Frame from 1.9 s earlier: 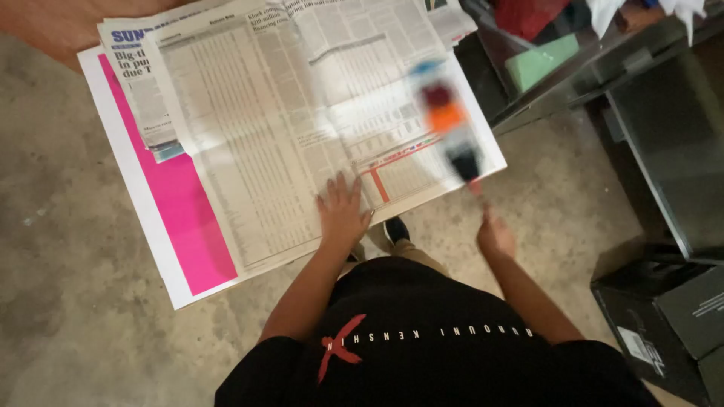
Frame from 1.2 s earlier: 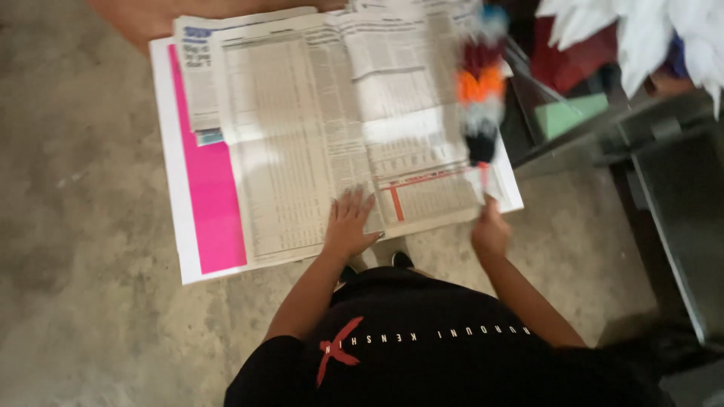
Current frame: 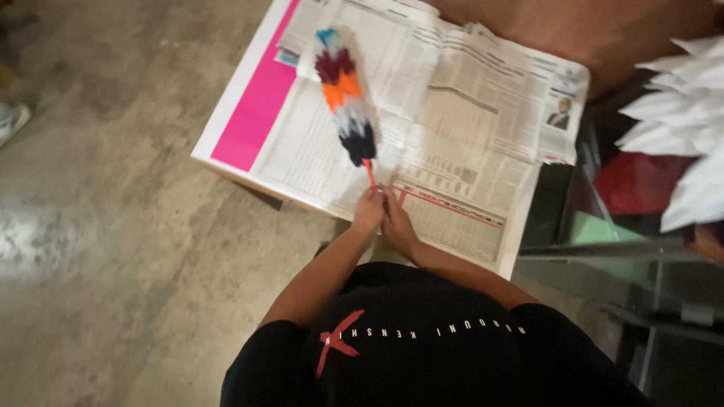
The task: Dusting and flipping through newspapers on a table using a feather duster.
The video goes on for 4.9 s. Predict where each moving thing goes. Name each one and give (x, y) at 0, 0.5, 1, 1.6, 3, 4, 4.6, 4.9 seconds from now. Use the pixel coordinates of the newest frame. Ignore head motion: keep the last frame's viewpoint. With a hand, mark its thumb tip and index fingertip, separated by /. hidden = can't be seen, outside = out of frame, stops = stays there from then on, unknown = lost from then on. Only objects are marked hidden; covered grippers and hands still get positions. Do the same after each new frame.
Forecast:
multicolored feather duster: (348, 111) (352, 174) (337, 169) (397, 95) (252, 45) stops
open newspaper: (409, 133) (409, 133) (409, 133) (409, 133) (409, 133) (391, 118) (404, 126) (400, 122)
left hand: (379, 190)/(388, 188) (303, 244)/(306, 237) (281, 239)/(283, 228) (323, 148)/(327, 139) (318, 197)/(320, 169) (351, 128)/(351, 117) (283, 140)/(275, 144) (275, 147)/(272, 150)
right hand: (384, 206)/(385, 187) (389, 209)/(388, 186) (387, 208)/(388, 181) (384, 219)/(386, 191) (486, 252)/(499, 261) (376, 163)/(373, 151) (379, 195)/(387, 171) (372, 200)/(386, 172)

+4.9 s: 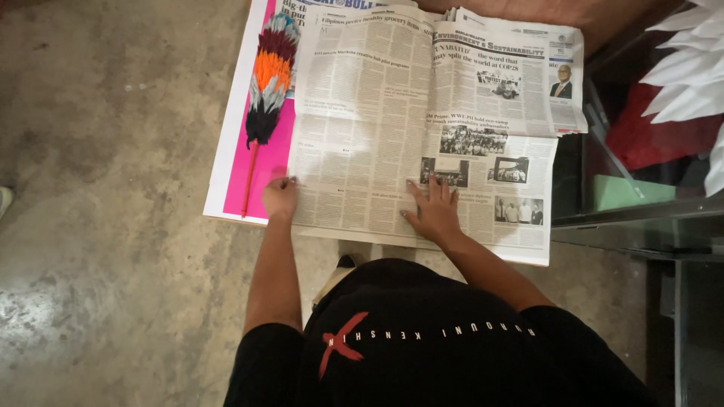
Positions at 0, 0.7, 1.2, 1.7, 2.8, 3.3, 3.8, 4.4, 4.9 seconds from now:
multicolored feather duster: (267, 93) (263, 99) (278, 114) (329, 183) (322, 70) (297, 62) (478, 78) (513, 99) (476, 201)
left hand: (293, 180)/(289, 182) (253, 210)/(245, 210) (267, 193)/(264, 198) (317, 270)/(311, 259) (289, 151)/(287, 145) (273, 147)/(273, 158) (395, 197)/(400, 184) (379, 215)/(374, 185) (380, 216)/(375, 185)
right hand: (402, 212)/(410, 181) (412, 209)/(416, 179) (415, 212)/(416, 182) (420, 204)/(415, 177) (410, 216)/(411, 188) (408, 224)/(408, 194) (414, 173)/(406, 172) (500, 188)/(511, 162) (491, 296)/(493, 278)

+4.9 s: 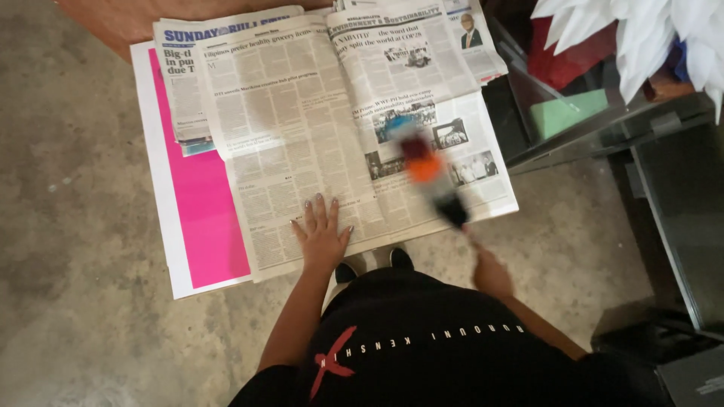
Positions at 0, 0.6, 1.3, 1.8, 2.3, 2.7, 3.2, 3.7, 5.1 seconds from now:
multicolored feather duster: (432, 181) (495, 177) (234, 142) (185, 171) (185, 171) (185, 171) (185, 171) (185, 171) (199, 172)
open newspaper: (355, 133) (355, 133) (355, 133) (355, 133) (355, 133) (345, 125) (342, 126) (335, 128) (346, 130)
left hand: (350, 227)/(334, 200) (351, 229)/(335, 202) (257, 223)/(254, 218) (223, 230)/(207, 234) (323, 230)/(309, 203) (319, 229)/(305, 203) (335, 221)/(314, 199) (299, 185)/(299, 177) (250, 267)/(231, 264)
right hand: (480, 260)/(476, 241) (506, 264)/(509, 244) (431, 177)/(440, 159) (475, 181)/(498, 175) (479, 179)/(499, 175) (487, 176)/(498, 169) (478, 158)/(483, 154) (336, 206)/(326, 199) (361, 213)/(355, 181)

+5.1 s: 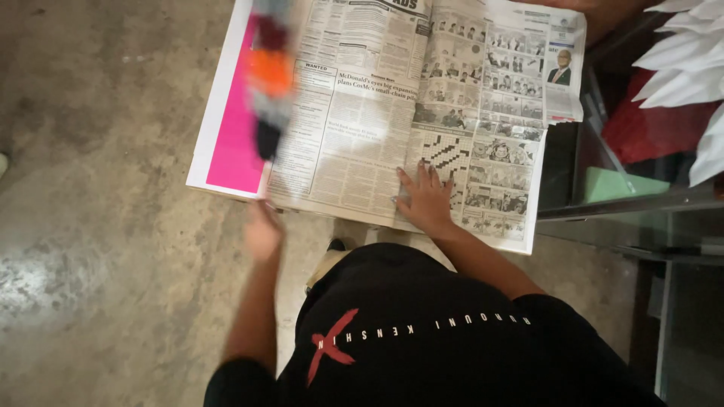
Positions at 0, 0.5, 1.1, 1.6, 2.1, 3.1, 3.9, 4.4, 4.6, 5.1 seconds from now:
multicolored feather duster: (269, 93) (290, 160) (278, 144) (317, 58) (317, 53) (466, 89) (498, 162) (529, 191) (400, 140) (274, 97)
left hand: (270, 205)/(253, 195) (285, 248)/(284, 252) (276, 237)/(273, 236) (292, 146)/(289, 143) (277, 136)/(274, 139) (364, 209)/(360, 175) (363, 209)/(357, 177) (365, 209)/(358, 176) (405, 216)/(399, 195) (271, 169)/(267, 169)
right hand: (394, 200)/(401, 168) (407, 197)/(409, 167) (407, 201)/(412, 170) (404, 212)/(408, 180) (400, 213)/(406, 181) (478, 186)/(486, 159) (493, 252)/(496, 226) (510, 288)/(518, 271) (442, 236)/(435, 215) (504, 201)/(517, 195)

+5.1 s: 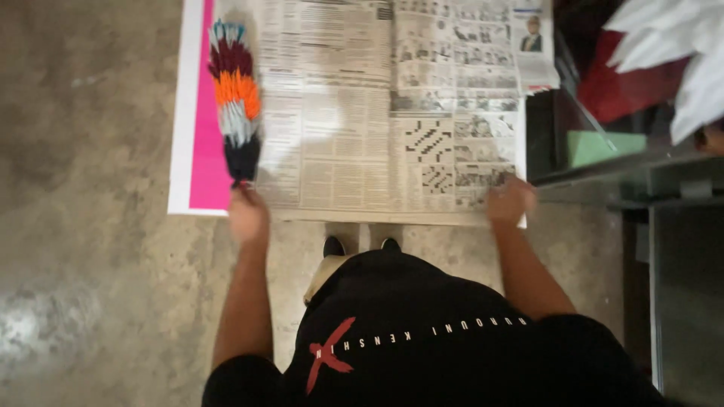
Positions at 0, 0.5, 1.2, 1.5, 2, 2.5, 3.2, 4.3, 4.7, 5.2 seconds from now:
multicolored feather duster: (238, 113) (195, 135) (195, 135) (195, 135) (195, 135) (195, 135) (195, 135) (195, 135) (185, 131) (334, 172)
open newspaper: (391, 107) (391, 107) (383, 105) (384, 107) (390, 112) (408, 114) (387, 108) (370, 122) stops
left hand: (248, 187)/(244, 187) (273, 188)/(250, 163) (317, 206)/(306, 177) (317, 207)/(306, 179) (361, 195)/(352, 171) (469, 149)/(463, 149) (252, 168)/(246, 171) (203, 204)/(165, 205) (191, 216)/(183, 213) (298, 257)/(294, 245)
right hand: (489, 183)/(502, 174) (497, 200)/(513, 202) (511, 200)/(519, 200) (517, 197)/(512, 196) (494, 174)/(504, 179) (482, 179)/(489, 185) (509, 182)/(518, 187) (363, 217)/(360, 187) (370, 211)/(362, 179) (390, 208)/(388, 179)

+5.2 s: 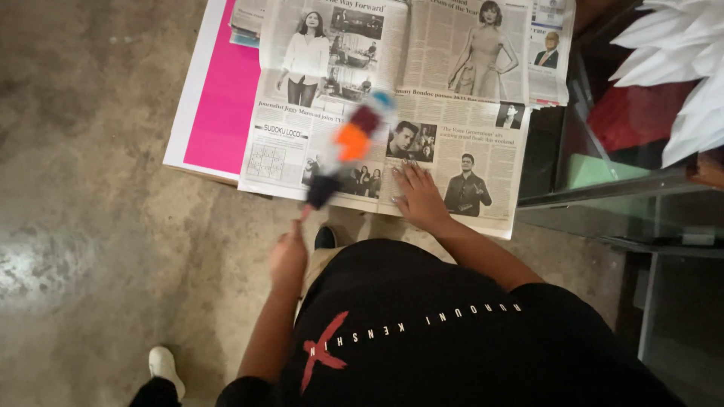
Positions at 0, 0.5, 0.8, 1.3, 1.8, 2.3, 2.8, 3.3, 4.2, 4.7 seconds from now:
multicolored feather duster: (344, 156) (360, 176) (254, 122) (293, 43) (303, 48) (403, 89) (469, 152) (501, 186) (438, 101) (486, 112)
left hand: (297, 234)/(294, 223) (306, 245)/(304, 237) (246, 208)/(238, 200) (261, 120)/(259, 108) (260, 125)/(256, 113) (372, 185)/(376, 172) (380, 215)/(385, 184) (376, 214)/(380, 184) (375, 219)/(381, 188) (378, 220)/(383, 190)
right hand: (394, 198)/(397, 169) (400, 200)/(400, 171) (396, 201)/(400, 172) (392, 208)/(393, 179) (388, 208)/(389, 179) (377, 174)/(376, 164) (448, 241)/(459, 223) (484, 264)/(493, 247) (441, 170)/(445, 143) (490, 158)/(496, 134)

